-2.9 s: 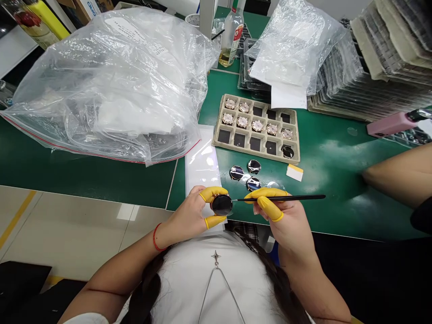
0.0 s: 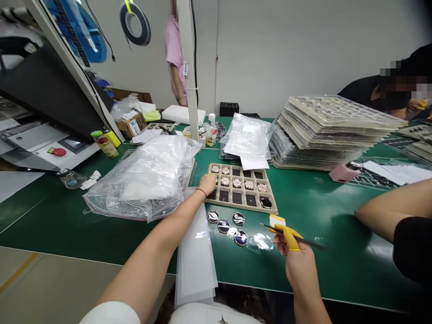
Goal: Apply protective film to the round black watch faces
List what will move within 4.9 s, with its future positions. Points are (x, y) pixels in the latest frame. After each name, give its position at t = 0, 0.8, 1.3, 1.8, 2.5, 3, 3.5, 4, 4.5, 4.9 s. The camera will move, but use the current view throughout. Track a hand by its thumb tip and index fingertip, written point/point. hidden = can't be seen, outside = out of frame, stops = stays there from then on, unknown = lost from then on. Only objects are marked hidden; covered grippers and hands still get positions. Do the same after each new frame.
black tweezers: (292, 237) (243, 230) (275, 227) (227, 276) (237, 252) (269, 233) (243, 237) (265, 260) (242, 253) (238, 245)
round black watch face: hidden (227, 240) (220, 238) (217, 246) (218, 246) (229, 227) (232, 240) (219, 243) (206, 247) (184, 239)
left hand: (218, 179)/(216, 176) (232, 252)/(234, 225) (225, 249)/(225, 227) (223, 263)/(225, 240) (222, 258)/(223, 239) (233, 235)/(229, 219) (232, 249)/(234, 235) (226, 258)/(225, 233) (213, 262)/(211, 240) (190, 247)/(185, 231)
right hand: (282, 230)/(276, 233) (231, 235)/(230, 229) (267, 226)/(268, 227) (224, 265)/(212, 249) (222, 249)/(223, 237) (249, 231)/(252, 221) (231, 232)/(232, 244) (251, 244)/(240, 243) (234, 244)/(227, 234) (229, 239)/(225, 235)

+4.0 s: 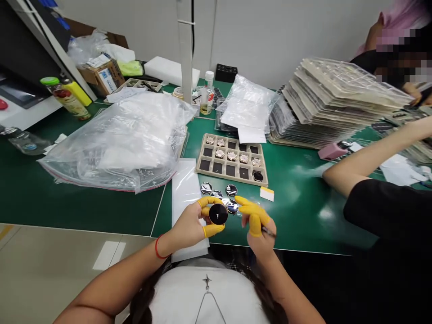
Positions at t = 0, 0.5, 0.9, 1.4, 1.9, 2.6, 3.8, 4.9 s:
black tweezers: (262, 228) (238, 222) (233, 215) (219, 239) (238, 218) (212, 256) (216, 240) (229, 208)
round black watch face: (218, 214) (204, 217) (178, 210) (207, 212) (203, 221) (196, 227) (197, 227) (178, 216)
left hand: (223, 227)/(222, 204) (209, 231)/(206, 211) (184, 217)/(179, 202) (213, 227)/(212, 206) (208, 235)/(208, 214) (199, 241)/(201, 219) (200, 236)/(202, 218) (184, 228)/(183, 210)
right hand: (249, 214)/(236, 213) (230, 214)/(223, 205) (225, 209)/(220, 206) (211, 233)/(202, 218) (230, 213)/(222, 201) (200, 252)/(192, 245) (208, 232)/(208, 237) (212, 209)/(214, 218)

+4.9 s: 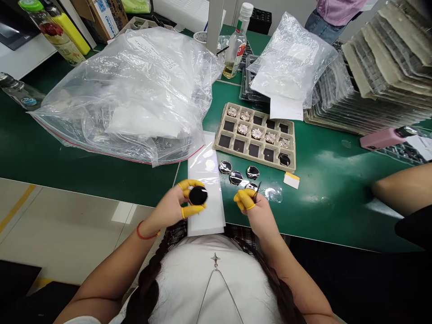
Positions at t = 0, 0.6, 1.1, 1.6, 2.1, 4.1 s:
black tweezers: (257, 193) (264, 197) (308, 185) (309, 172) stops
round black watch face: (198, 195) (182, 188) (225, 148) hidden hidden hidden
left hand: (205, 209)/(202, 189) (187, 193)/(183, 179) (231, 157)/(227, 142) unknown
right hand: (237, 192)/(236, 201) (257, 188)/(248, 195) (312, 188)/(308, 184) (310, 174)/(307, 175) (304, 171)/(304, 175) (312, 176)/(307, 175)

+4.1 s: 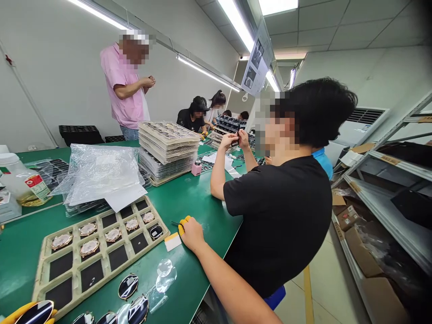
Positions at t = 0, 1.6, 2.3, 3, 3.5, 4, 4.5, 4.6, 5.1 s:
black tweezers: (178, 225) (181, 225) (194, 231) (188, 239) (183, 245) stops
right hand: (182, 226)/(181, 227) (182, 226)/(181, 225) (188, 229)/(185, 226) (175, 240)/(175, 246) (168, 254)/(169, 258) stops

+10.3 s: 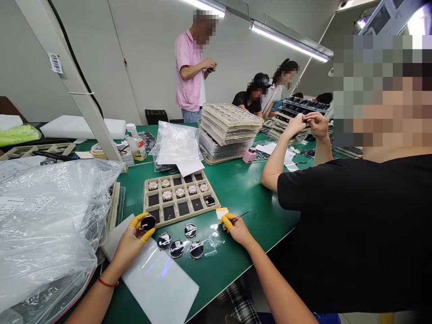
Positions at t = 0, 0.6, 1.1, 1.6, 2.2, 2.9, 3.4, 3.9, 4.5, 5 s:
black tweezers: (234, 218) (234, 218) (235, 218) (234, 218) (235, 218) (235, 218) (234, 218) (234, 218) (234, 218) (249, 206)
right hand: (220, 219)/(221, 224) (221, 219)/(221, 224) (221, 218)/(222, 224) (222, 219)/(223, 224) (222, 218)/(222, 224) (221, 218)/(221, 223) (221, 218)/(222, 224) (221, 218)/(222, 224) (222, 218)/(222, 224) (237, 203)/(235, 214)

